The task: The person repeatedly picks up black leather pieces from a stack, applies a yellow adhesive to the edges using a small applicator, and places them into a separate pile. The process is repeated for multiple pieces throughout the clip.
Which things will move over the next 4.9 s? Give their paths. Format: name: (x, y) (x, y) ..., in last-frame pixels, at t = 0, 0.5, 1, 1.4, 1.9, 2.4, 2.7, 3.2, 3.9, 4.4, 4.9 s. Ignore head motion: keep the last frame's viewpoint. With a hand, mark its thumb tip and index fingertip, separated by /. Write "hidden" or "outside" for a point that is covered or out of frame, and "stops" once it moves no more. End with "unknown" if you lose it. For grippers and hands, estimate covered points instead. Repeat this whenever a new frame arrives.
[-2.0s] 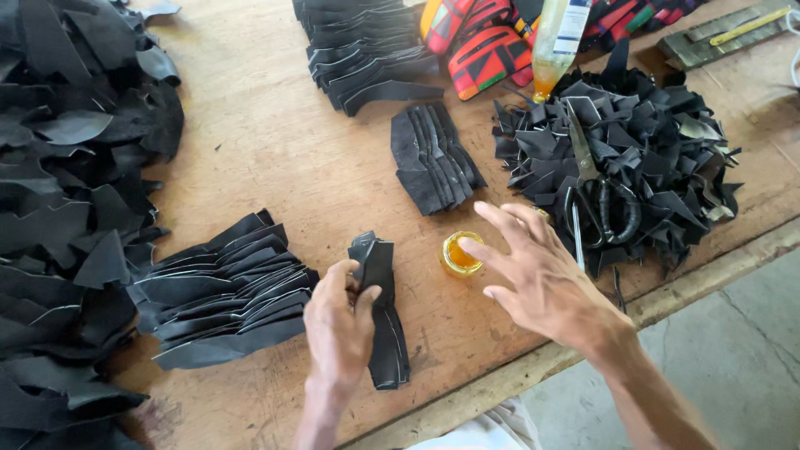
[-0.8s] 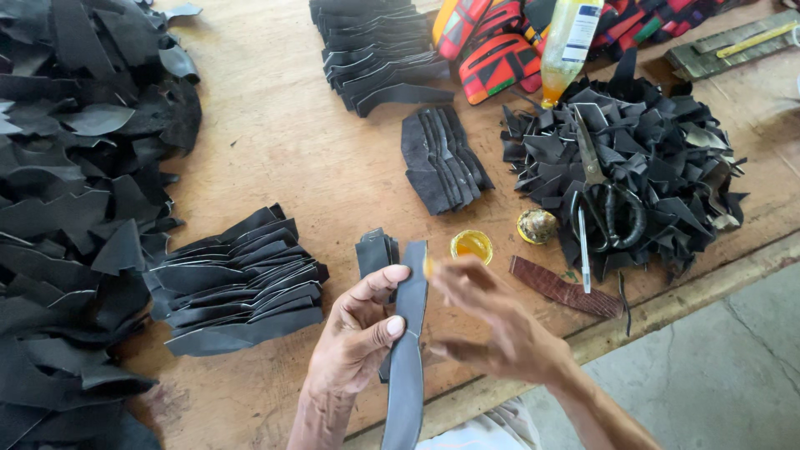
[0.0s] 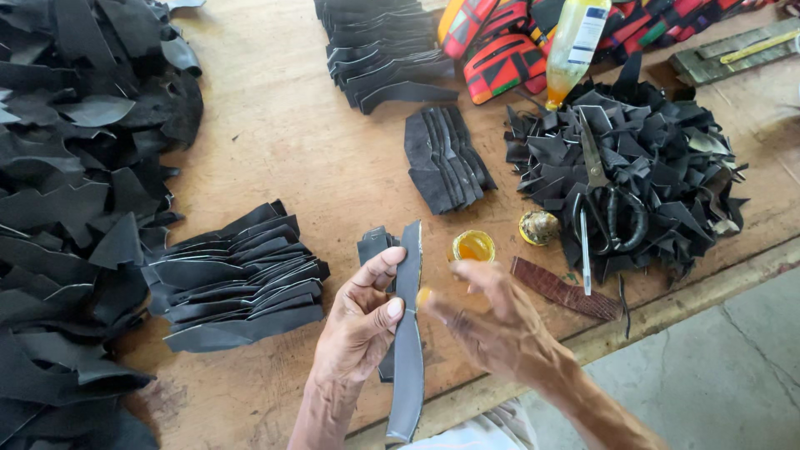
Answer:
black leather strip: (409, 318) (410, 319) (410, 322) (401, 297) (394, 276) (383, 255) (381, 245) (376, 239) (391, 254) (371, 231) (365, 235)
left hand: (401, 302)/(402, 250) (399, 307)/(400, 258) (404, 305)/(404, 270) (398, 312)/(394, 254) (399, 316)/(383, 234) (396, 302)/(367, 221) (388, 290)/(369, 234) (390, 282)/(363, 225) (402, 311)/(379, 232) (395, 286)/(354, 213) (393, 287)/(345, 216)
right hand: (449, 316)/(424, 305) (441, 326)/(422, 303) (430, 311)/(417, 268) (431, 360)/(425, 307) (425, 372)/(411, 318) (431, 338)/(418, 314) (436, 337)/(416, 317) (434, 363)/(401, 345) (434, 316)/(418, 285) (455, 324)/(430, 307) (446, 341)/(415, 328)

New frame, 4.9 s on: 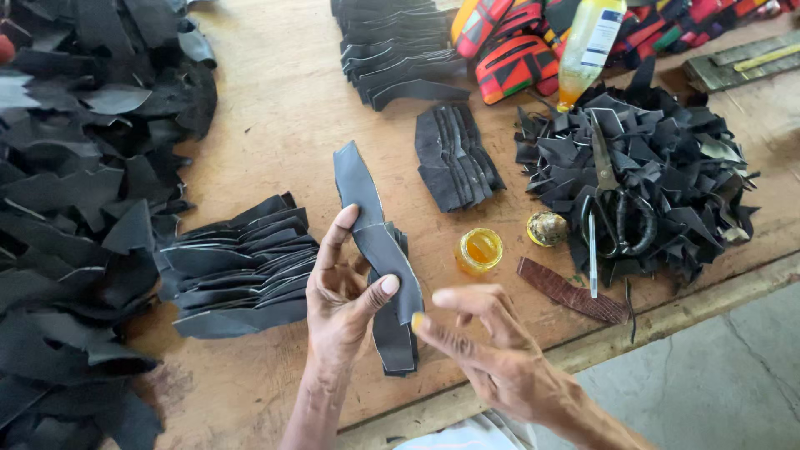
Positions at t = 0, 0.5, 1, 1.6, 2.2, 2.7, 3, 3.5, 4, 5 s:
black leather strip: (372, 230) (379, 232) (385, 227) (390, 230) (413, 251) (415, 246) (382, 202) (421, 161) stops
left hand: (398, 283)/(353, 211) (394, 284)/(374, 235) (403, 290)/(377, 226) (400, 293)/(380, 226) (415, 328)/(406, 248) (400, 311)/(397, 244) (348, 218)/(361, 196) (411, 163)/(406, 153) (407, 165)/(387, 142) (383, 277)/(364, 239)
right hand: (449, 339)/(420, 324) (516, 283)/(498, 256) (447, 349)/(436, 284) (448, 346)/(432, 313) (450, 302)/(449, 256) (456, 308)/(445, 288) (477, 350)/(468, 326) (479, 342)/(474, 311) (476, 346)/(472, 313) (498, 298)/(490, 260)

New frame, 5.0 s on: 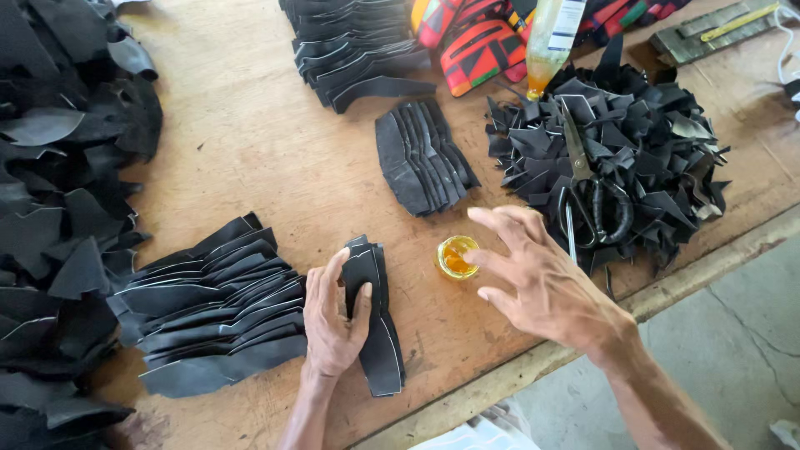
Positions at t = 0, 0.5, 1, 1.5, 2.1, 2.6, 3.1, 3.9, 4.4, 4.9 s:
black leather strip: (372, 318) (374, 318) (375, 313) (393, 340) (409, 354) (403, 337) (400, 335) (399, 344) (407, 362) (393, 337)
small glass jar of yellow glue: (459, 257) (461, 258) (438, 255) stops
left hand: (366, 285)/(342, 249) (359, 282)/(335, 256) (362, 291)/(359, 268) (390, 324)/(388, 278) (397, 325)/(397, 273) (396, 320)/(390, 256) (396, 311)/(387, 251) (400, 321)/(396, 262) (405, 340)/(410, 279) (393, 321)/(384, 253)
right hand: (483, 298)/(472, 259) (454, 289)/(492, 206) (476, 288)/(521, 204) (433, 353)/(437, 261) (422, 354)/(418, 251) (424, 358)/(413, 302) (444, 325)/(426, 314) (439, 302)/(418, 294) (431, 321)/(430, 254) (425, 337)/(410, 312)

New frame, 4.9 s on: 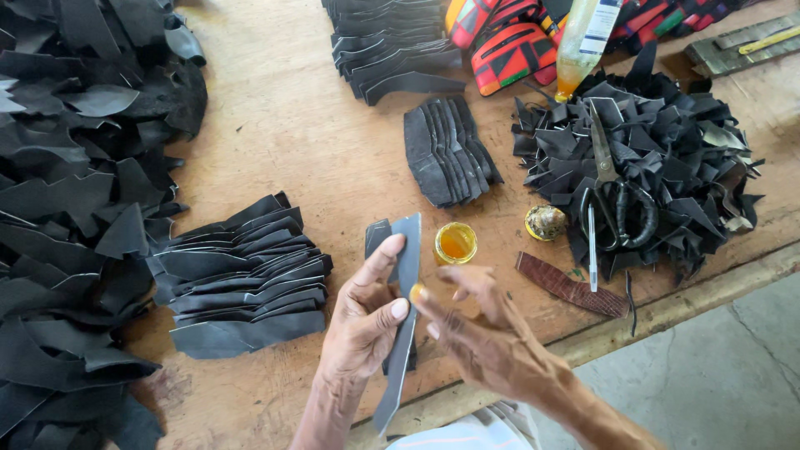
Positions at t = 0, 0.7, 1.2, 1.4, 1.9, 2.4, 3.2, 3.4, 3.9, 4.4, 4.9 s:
black leather strip: (405, 318) (402, 284) (396, 273) (405, 276) (397, 266) (397, 262) (392, 239) (395, 238) (393, 236) (417, 261) (405, 243)
left hand: (406, 306)/(401, 241) (399, 295)/(390, 257) (402, 302)/(388, 245) (406, 309)/(397, 246) (397, 302)/(390, 265) (399, 310)/(390, 255) (404, 306)/(387, 230) (405, 304)/(386, 227) (404, 304)/(385, 229) (418, 336)/(411, 247) (411, 317)/(396, 233)
right hand: (436, 328)/(423, 297) (458, 285)/(450, 247) (491, 296)/(503, 245) (450, 364)/(441, 281) (465, 296)/(457, 250) (483, 304)/(484, 260) (437, 350)/(424, 313) (445, 337)/(430, 306) (436, 352)/(423, 326) (444, 283)/(436, 250) (439, 331)/(423, 300)

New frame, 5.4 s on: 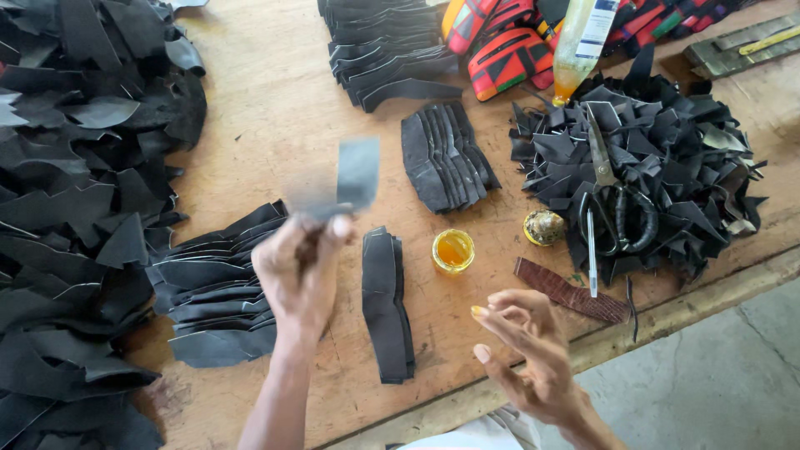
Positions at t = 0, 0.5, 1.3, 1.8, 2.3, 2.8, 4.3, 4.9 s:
black leather strip: (346, 200) (407, 163) stops
black leather strip: (381, 304) (381, 304) (381, 304) (388, 305) (388, 315) (404, 347) (403, 325) (410, 333)
left hand: (340, 231)/(336, 229) (400, 152)/(396, 148) (378, 244)/(370, 221) (384, 286)/(366, 263) (383, 303)/(377, 257) (400, 332)/(408, 274) (399, 311)/(394, 248) (400, 322)/(400, 261)
right hand: (480, 350)/(479, 314) (477, 323)/(477, 288) (479, 317)/(474, 263) (462, 293)/(451, 256) (502, 304)/(530, 252) (437, 361)/(436, 255) (433, 318)/(430, 279) (426, 305)/(423, 243)

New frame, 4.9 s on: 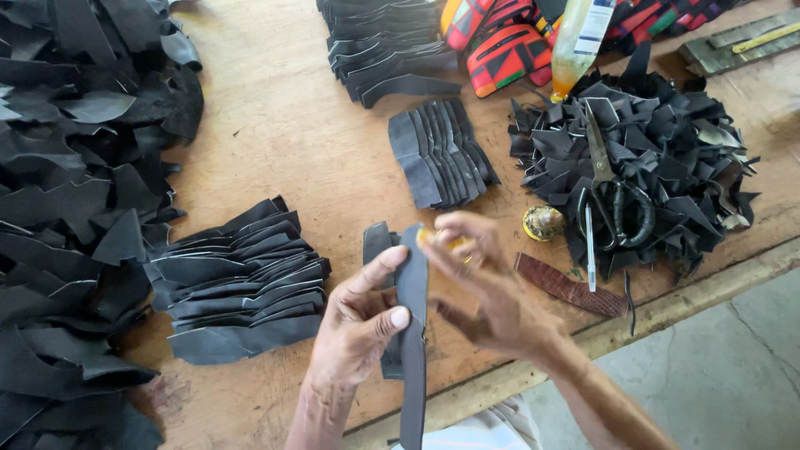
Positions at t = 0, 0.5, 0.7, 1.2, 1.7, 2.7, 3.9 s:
black leather strip: (412, 328) (394, 289) (396, 277) (383, 256) (381, 248) (392, 266) (393, 269)
left hand: (402, 317)/(401, 257) (393, 301)/(383, 242) (398, 308)/(383, 232) (393, 295)/(377, 227) (394, 288)/(370, 223) (401, 318)/(381, 233) (399, 319)/(385, 234)
right hand: (428, 300)/(425, 238) (433, 348)/(422, 314) (424, 364)/(411, 309) (430, 351)/(414, 320) (442, 339)/(415, 332) (433, 323)/(421, 279) (426, 319)/(406, 283)

